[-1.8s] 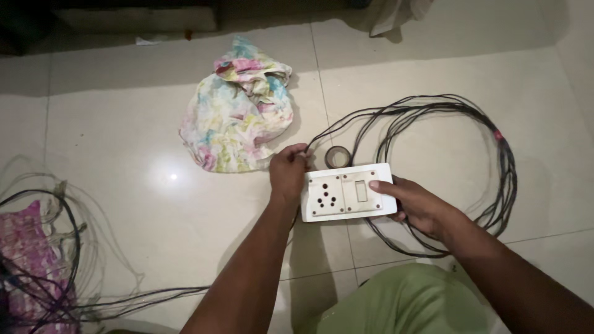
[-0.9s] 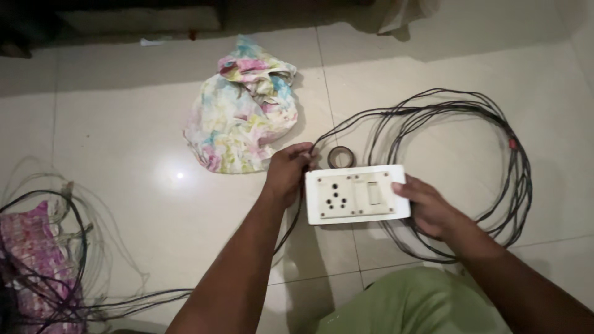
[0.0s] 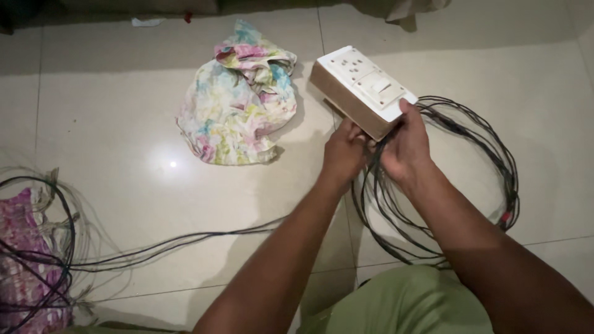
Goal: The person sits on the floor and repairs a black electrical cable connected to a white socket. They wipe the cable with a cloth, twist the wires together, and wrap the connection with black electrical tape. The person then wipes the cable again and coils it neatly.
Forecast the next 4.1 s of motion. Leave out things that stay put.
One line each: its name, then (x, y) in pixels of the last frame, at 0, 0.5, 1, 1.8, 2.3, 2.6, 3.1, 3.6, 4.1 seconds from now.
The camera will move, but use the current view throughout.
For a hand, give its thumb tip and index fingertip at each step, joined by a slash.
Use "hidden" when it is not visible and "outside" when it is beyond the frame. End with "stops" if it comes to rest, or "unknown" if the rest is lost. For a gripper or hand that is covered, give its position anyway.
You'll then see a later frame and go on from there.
white socket box: (362, 91) (421, 88) (460, 100) (465, 92) (456, 90) stops
black electrical cable: (455, 125) (383, 152) (399, 126) (396, 106) (371, 115) (370, 111) (360, 103) (366, 95) (355, 98)
roll of black electrical tape: (338, 157) (338, 157) (338, 157) (312, 117) (315, 122) (295, 119) (292, 113) stops
left hand: (363, 138)/(367, 118) (375, 179)/(366, 180) (362, 162)/(357, 154) (354, 117)/(356, 113) (361, 126)/(365, 112) (341, 141)/(335, 121) (352, 117)/(349, 116) (351, 122)/(338, 113) (350, 133)/(338, 113)
right hand: (405, 99)/(380, 99) (454, 103)/(443, 100) (466, 117)/(455, 113) (448, 115)/(419, 136) (375, 117)/(373, 111) (399, 105)/(401, 105) (373, 109)/(364, 96) (393, 84)/(393, 86) (375, 96)/(373, 92)

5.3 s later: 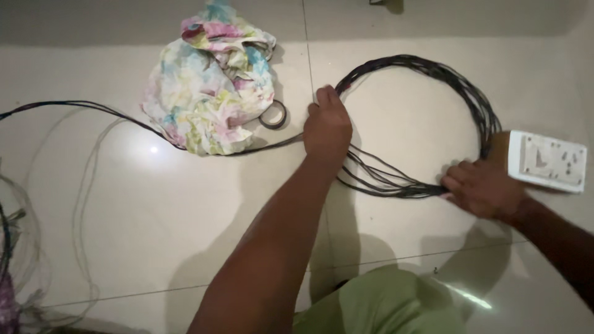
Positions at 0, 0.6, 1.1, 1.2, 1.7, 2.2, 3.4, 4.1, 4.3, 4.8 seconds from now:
black electrical cable: (371, 67) (371, 129) (383, 132) (383, 132) (405, 109) (413, 113) (349, 128) (242, 121) (237, 122) (264, 129)
multicoloured floral cloth: (212, 85) (212, 85) (212, 85) (212, 85) (212, 85) (212, 85) (212, 91) (160, 116) (182, 108) (197, 99)
left hand: (334, 111)/(325, 90) (321, 126)/(317, 107) (336, 144)/(333, 123) (326, 154)/(326, 134) (340, 168)/(343, 144) (336, 178)/(344, 159) (237, 178)/(238, 174) (157, 194)/(165, 195) (160, 194)/(165, 196) (186, 197)/(187, 203)
right hand: (445, 199)/(447, 183) (408, 200)/(418, 194) (383, 186)/(397, 197) (382, 182)/(397, 196) (390, 143)/(401, 155) (395, 130)/(398, 150) (237, 134)/(237, 108) (209, 166)/(210, 160) (211, 181)/(215, 168) (214, 190)/(218, 178)

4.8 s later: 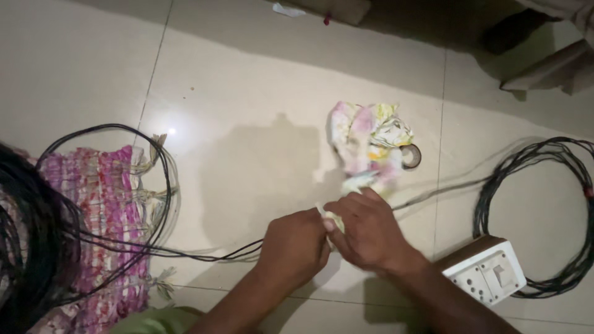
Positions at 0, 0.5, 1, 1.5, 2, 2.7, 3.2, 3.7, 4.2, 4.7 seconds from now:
black electrical cable: (427, 195) (433, 196) (337, 214) (337, 211) (348, 221) (334, 205) (332, 208) (320, 200) (318, 197) (322, 189)
multicoloured floral cloth: (369, 148) (365, 159) (370, 161) (364, 173) (349, 173) (346, 195) (348, 200) (371, 202) (371, 197) (375, 193)
left hand: (332, 231)/(325, 234) (327, 223)/(324, 223) (323, 220)/(319, 222) (319, 221)/(318, 221) (323, 230)/(321, 229) (322, 214)/(317, 217) (326, 214)/(322, 215) (295, 216)/(297, 203) (288, 200)/(296, 192) (286, 190)/(297, 189)
right hand: (335, 221)/(336, 209) (349, 209)/(360, 201) (362, 197)/(377, 199) (372, 184)/(378, 193) (358, 201)/(354, 166) (365, 206)/(358, 180) (365, 217)/(348, 185) (372, 199)/(371, 191) (383, 196)/(373, 181) (379, 192)/(376, 174)

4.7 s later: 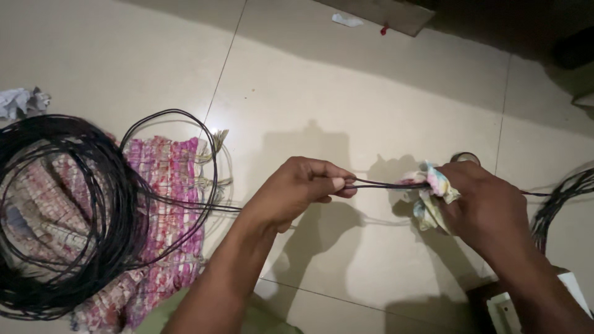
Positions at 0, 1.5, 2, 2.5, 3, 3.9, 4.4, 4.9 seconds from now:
black electrical cable: (376, 185) (376, 178) (384, 181) (387, 180) (384, 183) (379, 181) (383, 182) (386, 186)
multicoloured floral cloth: (430, 195) (370, 255) stops
left hand: (340, 181)/(350, 182) (365, 193)/(366, 185) (364, 195)/(374, 188) (369, 193)/(377, 183) (368, 187)/(373, 189) (365, 194)/(366, 188) (370, 193)/(367, 184) (369, 190)/(375, 186)
right hand: (433, 195)/(431, 176) (392, 194)/(389, 172) (399, 188)/(398, 177) (402, 186)/(397, 179) (395, 187)/(393, 180) (396, 188)/(389, 181) (396, 187)/(390, 178) (397, 185)/(395, 185)

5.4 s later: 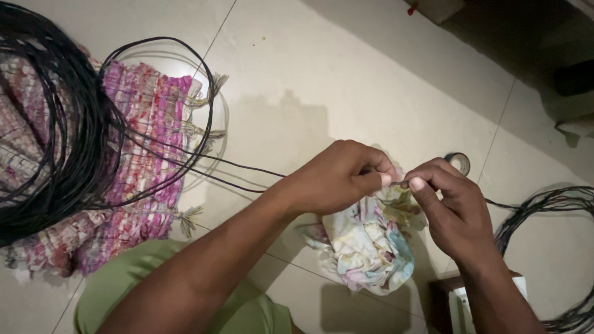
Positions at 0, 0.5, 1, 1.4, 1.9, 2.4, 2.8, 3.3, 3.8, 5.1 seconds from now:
black electrical cable: (399, 183) (395, 177) (386, 179) (270, 175) (273, 181) (283, 178) (283, 178) (388, 179) (390, 162) (401, 172)
multicoloured floral cloth: (367, 243) (367, 243) (374, 231) (406, 203) (393, 201) (392, 193) (401, 191) (416, 185) (435, 177) (352, 255)
left hand: (388, 180)/(393, 181) (384, 179)/(378, 177) (355, 163)/(368, 159) (365, 175)/(373, 168) (364, 187)/(364, 186) (367, 186)/(361, 187) (368, 184)/(369, 184) (372, 182)/(373, 180) (367, 167)/(367, 166) (384, 178)/(390, 170)
right hand: (413, 182)/(405, 188) (407, 184)/(400, 175) (356, 252)/(349, 217) (414, 196)/(427, 165) (403, 194)/(399, 172) (407, 201)/(404, 172) (416, 194)/(409, 167) (429, 195)/(427, 170) (458, 176)/(456, 170) (429, 178)/(420, 173)

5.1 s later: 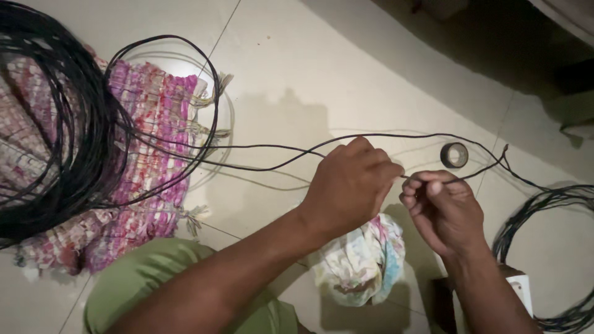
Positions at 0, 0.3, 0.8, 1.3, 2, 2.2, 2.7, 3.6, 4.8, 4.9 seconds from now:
black electrical cable: (406, 176) (407, 179) (399, 175) (372, 161) (428, 175) (479, 177) (390, 178) (384, 180) (389, 165) (396, 169)
multicoloured floral cloth: (360, 260) (360, 260) (360, 260) (359, 257) (375, 183) (384, 179) (429, 178) (423, 174) (349, 252) (349, 252)
left hand: (390, 182)/(397, 174) (385, 186)/(397, 173) (383, 182)/(388, 162) (341, 163)/(351, 158) (353, 187)/(355, 186) (356, 185)/(360, 186) (362, 176)/(374, 179) (363, 184)/(372, 181) (356, 167)/(361, 163) (364, 175)/(371, 170)
right hand: (433, 183)/(424, 178) (432, 188)/(425, 182) (432, 178)/(427, 176) (379, 225)/(363, 211) (374, 216)/(379, 178) (393, 207)/(395, 175) (445, 190)/(448, 171) (436, 193)/(437, 170) (384, 227)/(380, 222) (444, 171)/(441, 168)

